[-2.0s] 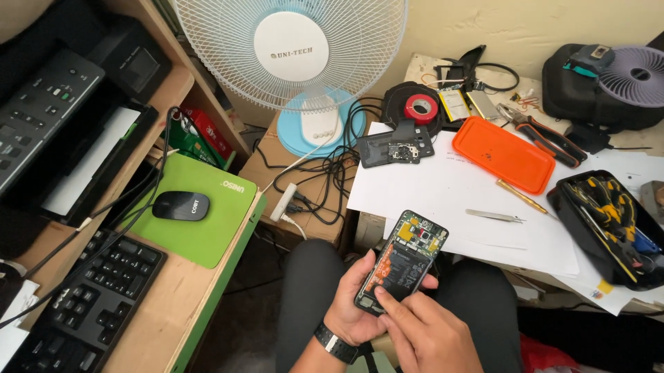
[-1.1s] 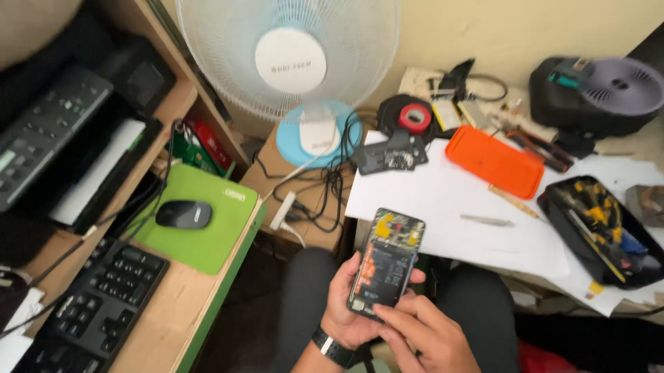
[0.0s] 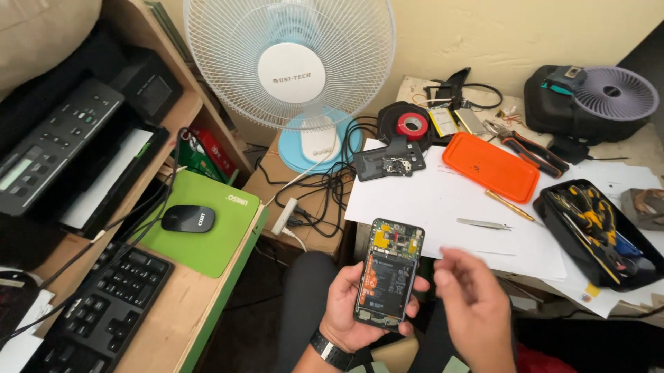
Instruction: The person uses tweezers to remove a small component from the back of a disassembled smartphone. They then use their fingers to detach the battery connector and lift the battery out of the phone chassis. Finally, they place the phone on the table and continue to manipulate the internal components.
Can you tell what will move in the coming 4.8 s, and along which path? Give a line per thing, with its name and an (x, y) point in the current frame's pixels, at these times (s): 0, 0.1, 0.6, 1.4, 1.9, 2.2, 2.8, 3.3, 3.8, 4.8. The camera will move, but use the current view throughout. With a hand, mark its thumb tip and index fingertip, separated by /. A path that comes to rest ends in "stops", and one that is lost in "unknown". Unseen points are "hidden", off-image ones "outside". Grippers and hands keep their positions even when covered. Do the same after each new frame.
opened smartphone with exposed battery: (388, 274) (392, 277) (401, 285) (406, 281) (410, 284) (411, 287) (408, 283) (406, 283) (405, 285) (405, 274)
left hand: (363, 265)/(416, 268) (367, 266)/(420, 269) (380, 270)/(424, 277) (385, 267)/(410, 257) (386, 269)/(402, 260) (392, 271)/(410, 266) (403, 266)/(412, 258) (399, 266)/(408, 265) (399, 270)/(410, 257) (409, 280)/(405, 254)
right hand: (443, 274)/(443, 253) (441, 266)/(447, 239) (423, 266)/(424, 234) (433, 269)/(438, 236) (437, 273)/(444, 238) (437, 274)/(441, 241) (430, 277)/(434, 244) (428, 277)/(432, 243) (428, 276)/(430, 244) (414, 281)/(413, 269)

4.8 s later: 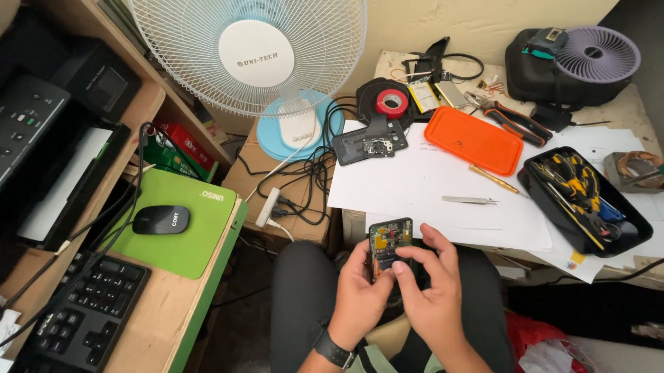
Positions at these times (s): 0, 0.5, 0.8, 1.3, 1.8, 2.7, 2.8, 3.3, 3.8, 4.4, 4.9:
opened smartphone with exposed battery: (391, 259) (393, 258) (389, 266) (395, 255) (392, 270) (377, 322) (376, 319) (376, 320) (373, 315) (370, 300) (384, 312)
left hand: (395, 265)/(390, 238) (390, 265)/(393, 244) (389, 260)/(387, 242) (395, 264)/(394, 241) (389, 262)/(389, 243) (380, 321)/(383, 316) (380, 314)/(380, 320) (386, 312)/(363, 337) (382, 328)/(355, 288) (380, 306)/(370, 285) (400, 319)/(389, 294)
right hand: (401, 266)/(399, 253) (391, 274)/(393, 262) (410, 260)/(410, 237) (409, 254)/(410, 244) (416, 267)/(422, 239) (393, 347)/(382, 320) (391, 342)/(379, 316) (388, 340)/(377, 317) (375, 340)/(367, 318) (379, 343)/(377, 311) (516, 199)/(492, 178)

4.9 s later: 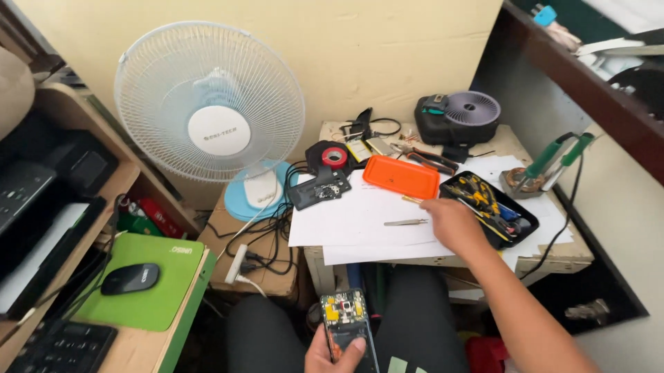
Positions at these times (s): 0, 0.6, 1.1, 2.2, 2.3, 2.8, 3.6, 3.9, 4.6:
opened smartphone with exposed battery: (349, 334) (346, 329) (349, 332) (358, 341) (359, 341) (364, 323) (339, 301) (341, 310) (362, 224)
silver metal tweezers: (406, 222) (406, 222) (406, 222) (406, 222) (406, 222) (406, 222) (406, 222) (373, 224) (434, 216)
left hand: (362, 336)/(352, 317) (360, 335)/(351, 317) (362, 338)/(351, 318) (369, 338)/(360, 320) (369, 335)/(358, 314) (373, 319)/(368, 301) (347, 295)/(342, 279) (349, 302)/(345, 292) (363, 225)/(342, 203)
right hand: (441, 217)/(421, 205) (434, 212)/(425, 211) (440, 220)/(444, 230) (374, 297)/(383, 307) (373, 296)/(387, 308) (364, 313)/(357, 308) (415, 234)/(417, 220) (384, 227)/(376, 221) (382, 208)/(375, 199)

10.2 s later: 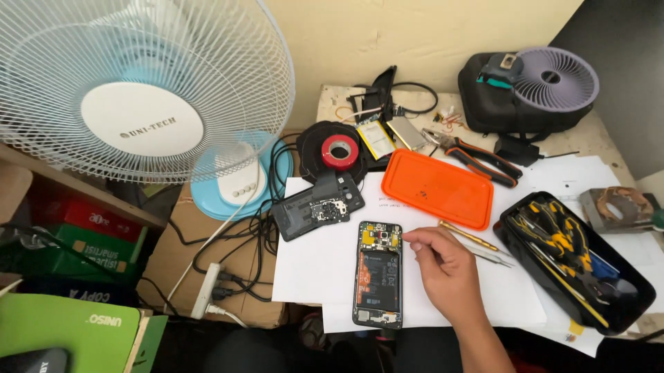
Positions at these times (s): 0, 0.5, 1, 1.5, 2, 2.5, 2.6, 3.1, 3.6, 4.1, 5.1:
right hand: (417, 243)/(404, 238) (420, 244)/(407, 239) (423, 242)/(408, 237) (418, 244)/(403, 239) (413, 247)/(399, 241) (421, 245)/(404, 245) (421, 245)/(404, 244) (422, 247)/(404, 244) (413, 253)/(393, 251) (410, 254)/(388, 250) (412, 253)/(389, 245)

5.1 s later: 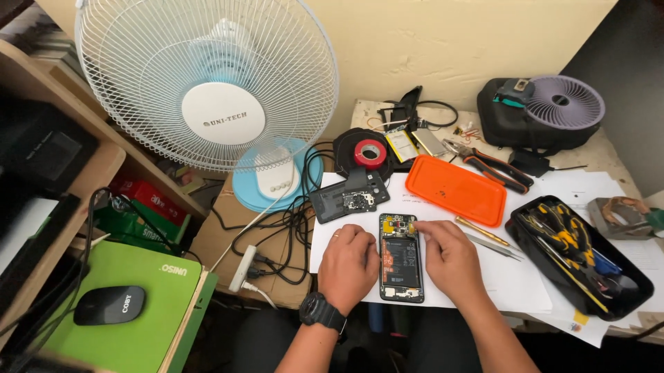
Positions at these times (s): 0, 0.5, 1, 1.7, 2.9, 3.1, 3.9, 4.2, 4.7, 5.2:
left hand: (371, 247)/(373, 244) (389, 258)/(389, 234) (390, 258)/(391, 236) (390, 258)/(390, 235) (390, 257)/(391, 237) (390, 257)/(390, 239) (391, 256)/(383, 232) (389, 256)/(381, 231) (393, 241)/(373, 224) (402, 228)/(393, 229)
right hand: (432, 237)/(412, 228) (428, 258)/(412, 238) (427, 248)/(408, 232) (428, 250)/(406, 234) (422, 249)/(400, 237) (421, 250)/(400, 239) (417, 250)/(396, 240) (424, 246)/(411, 229) (394, 282)/(411, 240) (407, 277)/(434, 238)

